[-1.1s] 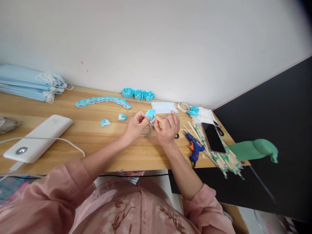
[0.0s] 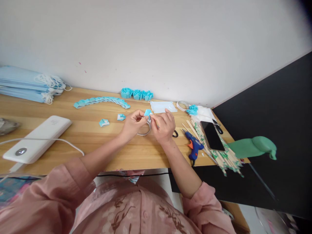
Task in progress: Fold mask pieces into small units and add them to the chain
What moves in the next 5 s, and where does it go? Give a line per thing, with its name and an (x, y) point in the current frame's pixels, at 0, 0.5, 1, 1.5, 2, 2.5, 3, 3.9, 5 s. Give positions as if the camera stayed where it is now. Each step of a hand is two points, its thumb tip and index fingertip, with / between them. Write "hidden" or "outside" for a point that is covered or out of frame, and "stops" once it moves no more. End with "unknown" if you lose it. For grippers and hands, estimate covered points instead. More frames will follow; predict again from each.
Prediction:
folded blue mask unit: (148, 113) (150, 114) (151, 117) (140, 107) (148, 116) (144, 108) (145, 109) (135, 101) (138, 103)
thin white tape roll: (143, 128) (143, 128) (143, 128) (143, 128) (143, 129) (147, 118) (148, 119) (142, 111) (144, 111)
black-handled scissors: (173, 133) (173, 133) (173, 133) (173, 133) (173, 133) (173, 133) (173, 133) (161, 133) (152, 130)
left hand: (150, 117)/(146, 119) (150, 117)/(145, 120) (150, 119)/(145, 122) (140, 109)/(137, 113) (145, 118)/(143, 120) (143, 111)/(140, 113) (145, 111)/(142, 113) (133, 105)/(132, 108) (138, 105)/(136, 109)
right hand: (153, 118)/(150, 117) (157, 115)/(156, 107) (155, 115)/(157, 106) (160, 117)/(158, 111) (149, 133)/(147, 132) (152, 119)/(151, 113) (151, 119)/(150, 116) (161, 128)/(160, 123) (153, 131)/(145, 132)

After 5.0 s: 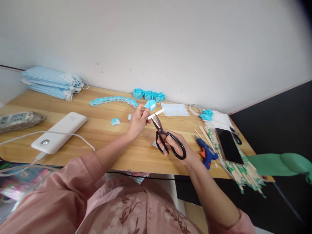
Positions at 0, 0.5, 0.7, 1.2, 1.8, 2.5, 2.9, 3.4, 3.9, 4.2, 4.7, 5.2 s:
folded blue mask unit: (151, 105) (152, 106) (151, 105) (152, 105) (152, 105) (151, 105) (149, 104) (146, 103) (148, 104) (149, 105) (148, 103) (160, 119)
thin white tape roll: (156, 114) (157, 115) (156, 113) (157, 114) (158, 114) (157, 115) (156, 116) (153, 113) (154, 114) (155, 115) (154, 114) (159, 126)
black-handled scissors: (163, 135) (163, 132) (163, 133) (162, 132) (160, 133) (159, 135) (172, 145) (185, 143) (179, 144) stops
small white tape piece: hidden hidden hidden hidden hidden hidden (155, 122) (174, 125) hidden hidden hidden hidden
left hand: (150, 107)/(147, 111) (152, 109)/(149, 112) (151, 108)/(148, 112) (152, 109)/(148, 112) (152, 108)/(147, 111) (151, 108)/(148, 111) (149, 108)/(145, 111) (146, 106)/(143, 109) (148, 107)/(144, 110) (149, 108)/(145, 111) (147, 107)/(145, 110) (157, 123)/(155, 124)
right hand: (165, 136)/(156, 136) (164, 132)/(156, 135) (165, 133)/(155, 134) (166, 131)/(154, 132) (166, 132)/(153, 132) (163, 132)/(152, 132) (165, 143)/(158, 134) (180, 142)/(179, 137) (188, 135)/(184, 131) (165, 137)/(161, 133) (175, 117)/(169, 113) (173, 130)/(171, 129)

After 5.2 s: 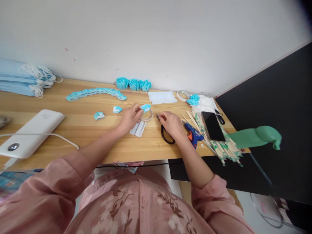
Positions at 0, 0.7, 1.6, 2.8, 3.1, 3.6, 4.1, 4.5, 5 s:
folded blue mask unit: (146, 107) (143, 102) (143, 100) (141, 99) (143, 101) (148, 105) (147, 103) (146, 105) (144, 116)
small white tape piece: hidden hidden hidden (153, 93) (151, 81) (151, 85) (152, 84) (152, 86) (157, 99)
left hand: (143, 112)/(141, 113) (142, 104)/(139, 108) (140, 105)/(138, 108) (142, 102)/(137, 108) (144, 105)/(138, 111) (143, 106)/(142, 111) (145, 106)/(141, 110) (143, 106)/(140, 109) (142, 114)/(140, 115)
right hand: (161, 118)/(159, 117) (157, 114)/(154, 115) (144, 117)/(144, 118) (151, 99)/(153, 98) (145, 103)/(149, 86) (146, 103)/(148, 88) (145, 103)/(150, 87) (144, 106)/(149, 89) (157, 103)/(158, 103)

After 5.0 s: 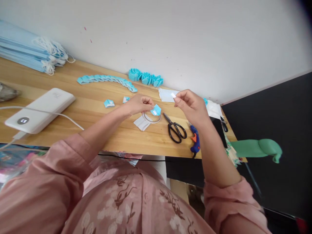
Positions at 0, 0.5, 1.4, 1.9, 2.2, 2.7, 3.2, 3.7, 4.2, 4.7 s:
folded blue mask unit: (156, 110) (155, 116) (156, 115) (156, 113) (158, 104) stops
small white tape piece: (174, 96) (169, 94) (162, 92) (166, 90) (172, 85) (175, 83) (160, 104) (159, 104) (158, 103) hidden
left hand: (154, 108)/(152, 109) (155, 113)/(154, 114) (158, 110)/(154, 112) (160, 109)/(156, 111) (164, 109)/(157, 110) (162, 106)/(155, 107) stops
right hand: (174, 100)/(174, 100) (165, 112)/(164, 106) (158, 110)/(161, 95) (158, 110)/(163, 93) (160, 103)/(169, 88) (168, 98)/(170, 88) (163, 108)/(163, 110) (162, 107)/(161, 109) stops

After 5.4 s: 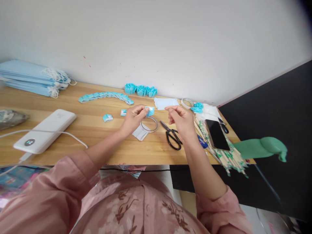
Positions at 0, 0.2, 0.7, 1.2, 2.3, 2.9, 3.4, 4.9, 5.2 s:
folded blue mask unit: (150, 111) (152, 113) (152, 115) (151, 106) (150, 109) (155, 109) (125, 123) stops
square blue and white mask piece: (141, 133) (141, 133) (141, 133) (141, 133) (141, 133) (141, 133) (141, 133) (151, 111) (150, 100)
left hand: (150, 109)/(146, 117) (152, 110)/(149, 117) (153, 112)/(149, 115) (152, 109)/(149, 112) (150, 113)/(144, 117) (141, 105)/(142, 109) (130, 107)/(131, 107) (148, 109)/(144, 111) (146, 97)/(142, 100)
right hand: (167, 109)/(163, 109) (161, 114)/(159, 104) (155, 115)/(155, 104) (155, 106)/(154, 97) (154, 107)/(153, 103) (159, 105)/(159, 102) (152, 110)/(149, 103) (164, 100)/(150, 99) (152, 98)/(153, 89)

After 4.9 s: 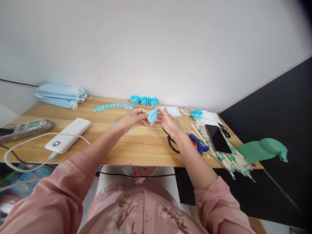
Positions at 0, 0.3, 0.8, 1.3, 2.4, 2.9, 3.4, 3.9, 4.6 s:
square blue and white mask piece: (153, 116) (152, 108) (148, 112) (151, 114) (151, 114) (146, 112) (146, 111) (147, 116) (143, 105)
left hand: (150, 114)/(147, 116) (148, 105)/(146, 108) (147, 109)/(143, 111) (144, 107)/(143, 113) (145, 108)/(144, 114) (145, 110)/(141, 113) (144, 109)/(141, 112) (148, 112)/(144, 117) (144, 101)/(144, 101)
right hand: (163, 107)/(152, 107) (154, 106)/(155, 99) (149, 111)/(151, 102) (156, 108)/(157, 115) (156, 109)/(157, 114) (158, 106)/(150, 107) (151, 112)/(151, 106) (150, 112)/(150, 104) (150, 106)/(144, 105)

